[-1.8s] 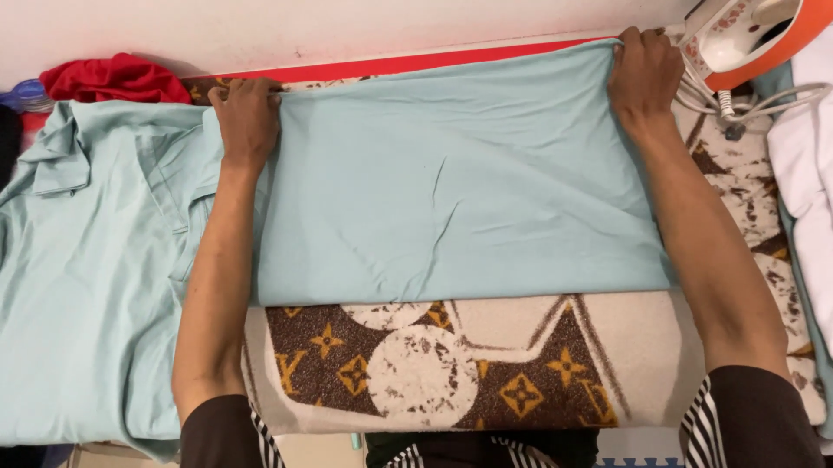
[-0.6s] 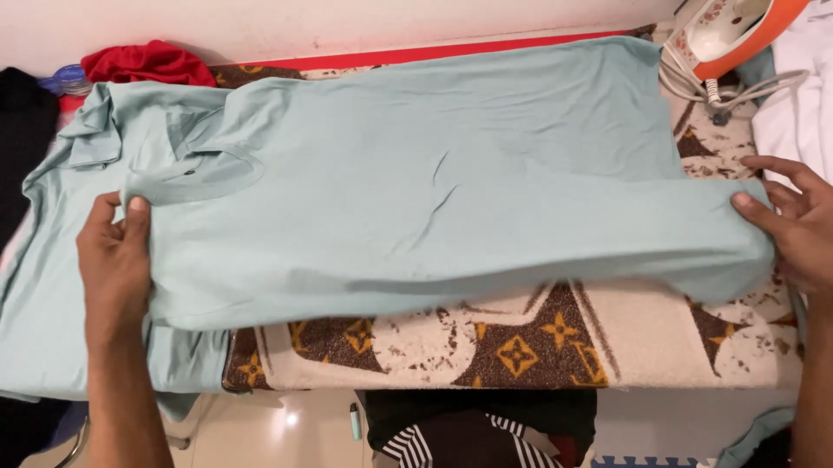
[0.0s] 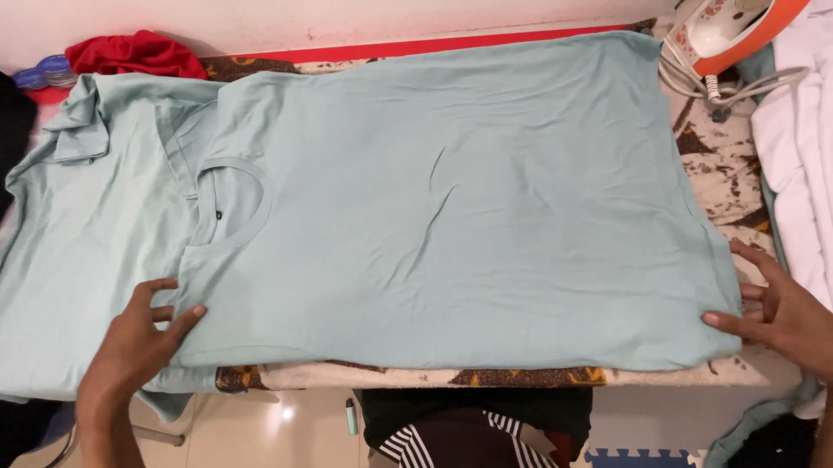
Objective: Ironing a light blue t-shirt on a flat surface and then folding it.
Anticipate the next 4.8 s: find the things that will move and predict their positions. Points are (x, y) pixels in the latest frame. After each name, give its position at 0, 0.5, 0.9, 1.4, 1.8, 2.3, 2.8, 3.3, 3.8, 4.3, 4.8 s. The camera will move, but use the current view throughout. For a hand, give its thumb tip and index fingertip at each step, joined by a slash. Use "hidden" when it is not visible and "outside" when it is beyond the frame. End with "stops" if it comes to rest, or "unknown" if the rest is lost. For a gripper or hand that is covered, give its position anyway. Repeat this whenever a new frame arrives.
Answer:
white and orange iron: (731, 31) (731, 31) (731, 31) (731, 31) (731, 31) (733, 13) (621, 97) (569, 91) (534, 79) (465, 82) (411, 94)
left hand: (202, 307)/(177, 287) (254, 246)/(234, 206) (349, 96)/(340, 81) (336, 81)/(326, 61) (332, 83)/(325, 63) (332, 83)/(324, 62) (331, 83)/(324, 65) (331, 84)/(325, 66) (330, 85)/(323, 66) (322, 79)/(322, 75) (246, 47)/(255, 36)
right hand: (705, 317)/(728, 237) (719, 363)/(741, 250) (635, 174)/(636, 132) (599, 56)/(619, 34) unknown

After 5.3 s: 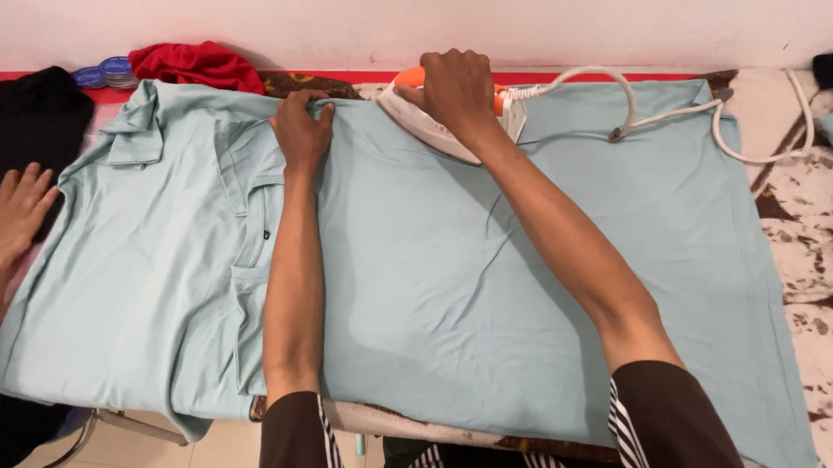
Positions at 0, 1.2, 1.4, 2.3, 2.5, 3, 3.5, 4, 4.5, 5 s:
white and orange iron: (449, 117) (679, 186) (671, 186) (667, 184) (668, 168) (647, 174) (598, 163) (599, 125) (670, 120) (706, 112)
left hand: (328, 106)/(326, 97) (355, 116)/(362, 100) (428, 115)/(436, 103) (563, 79)/(555, 85) (566, 80)/(557, 86) (497, 86)/(483, 89) (493, 79)/(488, 84) (492, 66)/(482, 85) (503, 88)/(496, 83) (500, 86)/(496, 85)
right hand: (395, 93)/(440, 91) (660, 185)/(696, 180) (647, 184)/(690, 180) (642, 180)/(683, 177) (634, 148)/(683, 157) (618, 166)/(659, 161) (562, 147)/(618, 145) (567, 113)/(618, 102) (637, 100)/(684, 97) (669, 79)/(722, 86)

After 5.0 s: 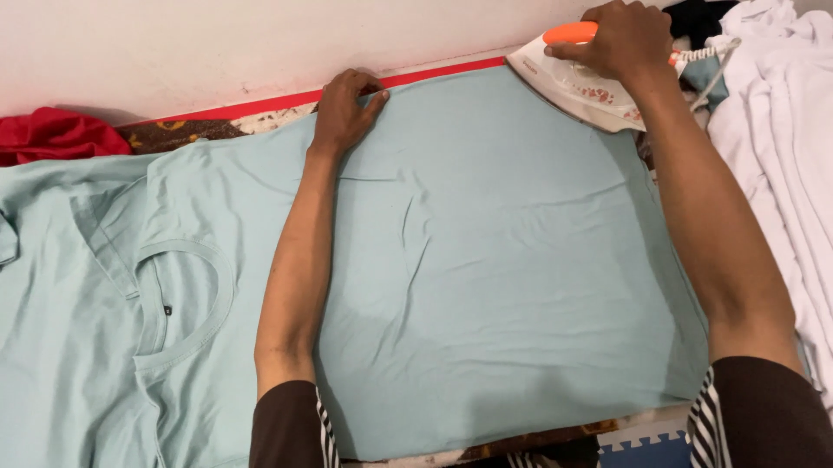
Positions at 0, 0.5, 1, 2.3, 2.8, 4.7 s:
white and orange iron: (586, 78) (597, 81) (616, 136) (480, 142) (450, 124) (581, 101)
left hand: (385, 91)/(382, 91) (386, 91)/(381, 91) (384, 93)/(381, 93) (361, 104)/(353, 104) (355, 99)/(357, 99) (352, 95)/(358, 91)
right hand: (544, 55)/(592, 52) (560, 67)/(607, 61) (587, 121)/(628, 123) (446, 137)/(490, 127) (397, 112)/(433, 89) (546, 93)/(593, 79)

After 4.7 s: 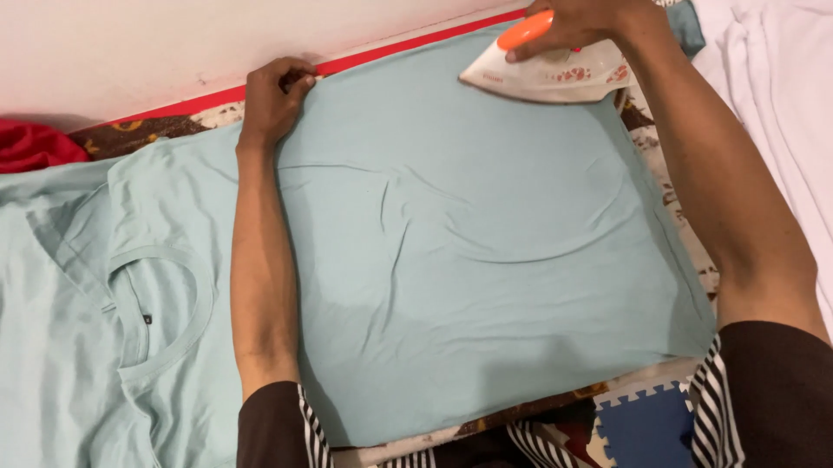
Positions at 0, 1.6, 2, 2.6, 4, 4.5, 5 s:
white and orange iron: (547, 65) hidden hidden (617, 263) (675, 271) (647, 227) (625, 258)
left hand: (311, 79)/(316, 74) (671, 353)/(672, 301) (664, 366)/(689, 334) (593, 408)/(624, 378) (578, 408)/(583, 395) (644, 364)/(648, 335) (641, 367)/(669, 360)

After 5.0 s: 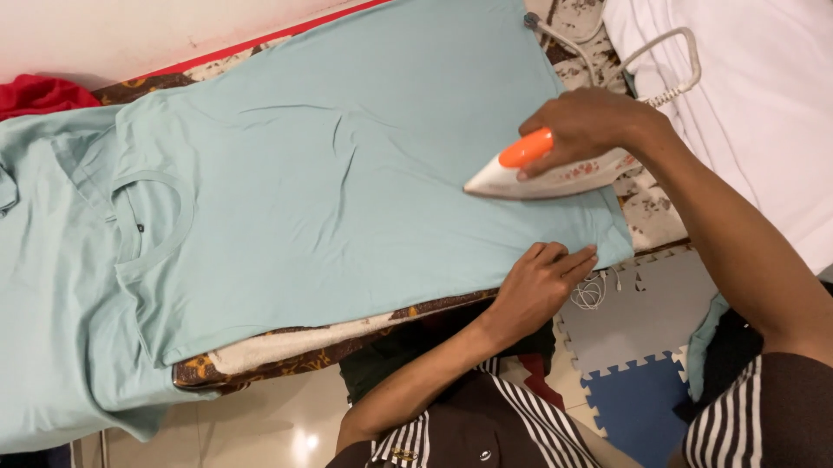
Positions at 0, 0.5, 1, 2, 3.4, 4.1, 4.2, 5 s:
white and orange iron: (547, 166) (552, 200) (524, 202) (463, 189) (367, 137) (368, 75) (356, 99) (302, 99)
left hand: (570, 272)/(593, 261) (420, 298)/(415, 278) (401, 307)/(398, 305) (270, 285)/(266, 284) (266, 288)/(266, 293) (265, 289)/(267, 296) (265, 287)/(266, 295) (263, 282)/(264, 293)
right hand: (524, 178)/(545, 159) (522, 206)/(541, 187) (498, 209)/(533, 196) (437, 194)/(447, 169) (329, 138)/(355, 128) (325, 67)/(362, 51) (328, 101)/(356, 71) (271, 108)/(291, 82)

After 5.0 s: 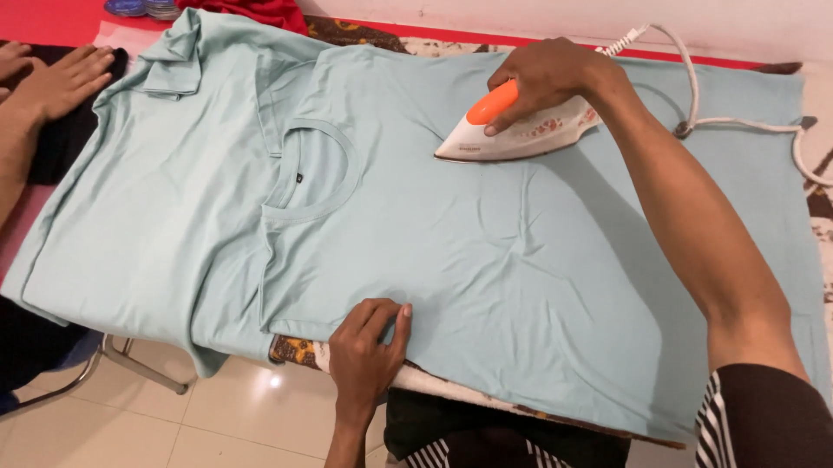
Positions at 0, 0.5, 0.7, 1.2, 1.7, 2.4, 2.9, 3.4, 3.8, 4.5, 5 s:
white and orange iron: (517, 126) (463, 86) (439, 86) (507, 75) (588, 128) (589, 129) (591, 127) (576, 255) (609, 195) (560, 106) (546, 98)
left hand: (405, 303)/(399, 313) (403, 303)/(398, 312) (403, 302)/(399, 311) (398, 300)/(394, 311) (363, 294)/(357, 279) (338, 178)/(323, 189) (313, 183)/(305, 199) (311, 182)/(309, 193) (316, 182)/(310, 199) stops
right hand: (485, 123)/(510, 102) (415, 71)/(453, 50) (401, 79)/(434, 54) (467, 53)/(493, 45) (546, 110)/(601, 107) (550, 108)/(606, 105) (550, 107)/(608, 104) (555, 271)/(546, 236) (563, 167)/(608, 160) (527, 102)/(544, 76) (512, 92)/(531, 65)

